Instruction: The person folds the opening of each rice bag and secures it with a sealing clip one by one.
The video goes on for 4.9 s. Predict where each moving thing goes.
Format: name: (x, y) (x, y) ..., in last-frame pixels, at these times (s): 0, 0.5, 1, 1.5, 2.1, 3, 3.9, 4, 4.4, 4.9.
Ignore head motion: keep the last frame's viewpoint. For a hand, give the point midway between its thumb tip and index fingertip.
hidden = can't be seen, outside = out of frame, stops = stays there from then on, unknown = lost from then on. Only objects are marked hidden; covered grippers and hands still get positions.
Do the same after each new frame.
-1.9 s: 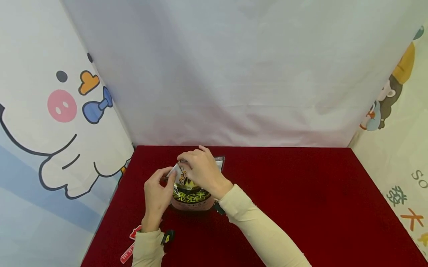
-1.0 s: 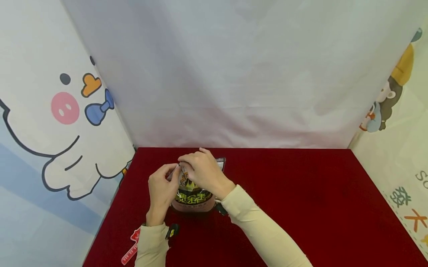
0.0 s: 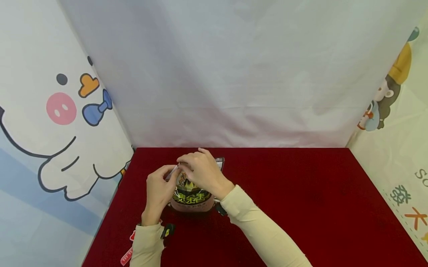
left hand: (180, 167) (178, 169) (174, 172) (171, 176) (169, 176) (168, 177) (161, 181) (161, 182) (161, 184) (160, 185)

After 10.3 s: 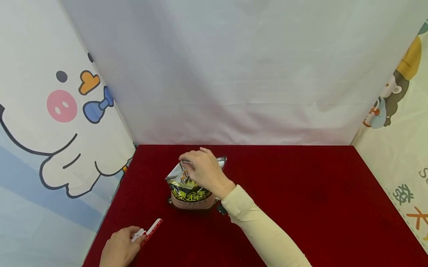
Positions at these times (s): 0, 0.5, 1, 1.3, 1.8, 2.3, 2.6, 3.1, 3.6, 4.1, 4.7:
red and white sealing clip: (144, 236) (144, 234) (143, 224) (140, 216) (132, 219) (134, 218) (135, 214) (136, 212) (138, 209) (137, 207) (138, 205)
left hand: (146, 228) (146, 228) (146, 219) (142, 213) (135, 217) (135, 215) (137, 212) (137, 210) (140, 206) (139, 205) (139, 202)

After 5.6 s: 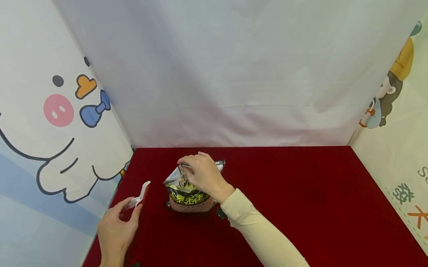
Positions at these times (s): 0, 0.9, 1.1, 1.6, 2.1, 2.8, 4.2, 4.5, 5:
red and white sealing clip: (139, 199) (143, 196) (144, 194) (146, 193) (147, 190) (148, 187) (157, 185) (159, 182) (162, 181)
left hand: (138, 197) (141, 193) (142, 192) (145, 191) (146, 190) (146, 186) (151, 184) (153, 181) (156, 180)

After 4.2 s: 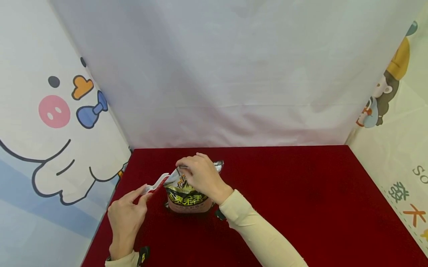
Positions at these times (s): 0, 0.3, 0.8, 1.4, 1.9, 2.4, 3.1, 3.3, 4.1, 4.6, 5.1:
red and white sealing clip: (154, 186) (157, 183) (160, 182) (163, 182) stops
left hand: (149, 185) (150, 183) (153, 181) (158, 181) stops
right hand: (178, 165) (178, 166) (178, 166) (177, 166) (177, 166) (184, 165) (196, 163) (198, 163) (203, 179) (203, 190) (203, 190)

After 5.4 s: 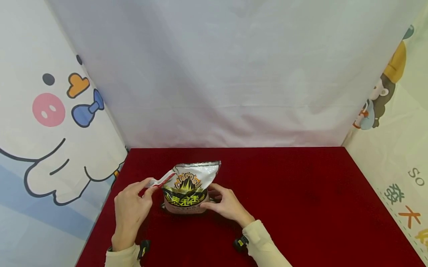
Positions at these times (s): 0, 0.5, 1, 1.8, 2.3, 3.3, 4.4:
red and white sealing clip: (160, 180) (161, 180) (161, 179) (163, 177) (164, 176) (168, 173) hidden
left hand: (155, 180) (155, 179) (155, 179) (156, 176) (157, 174) (158, 171) unknown

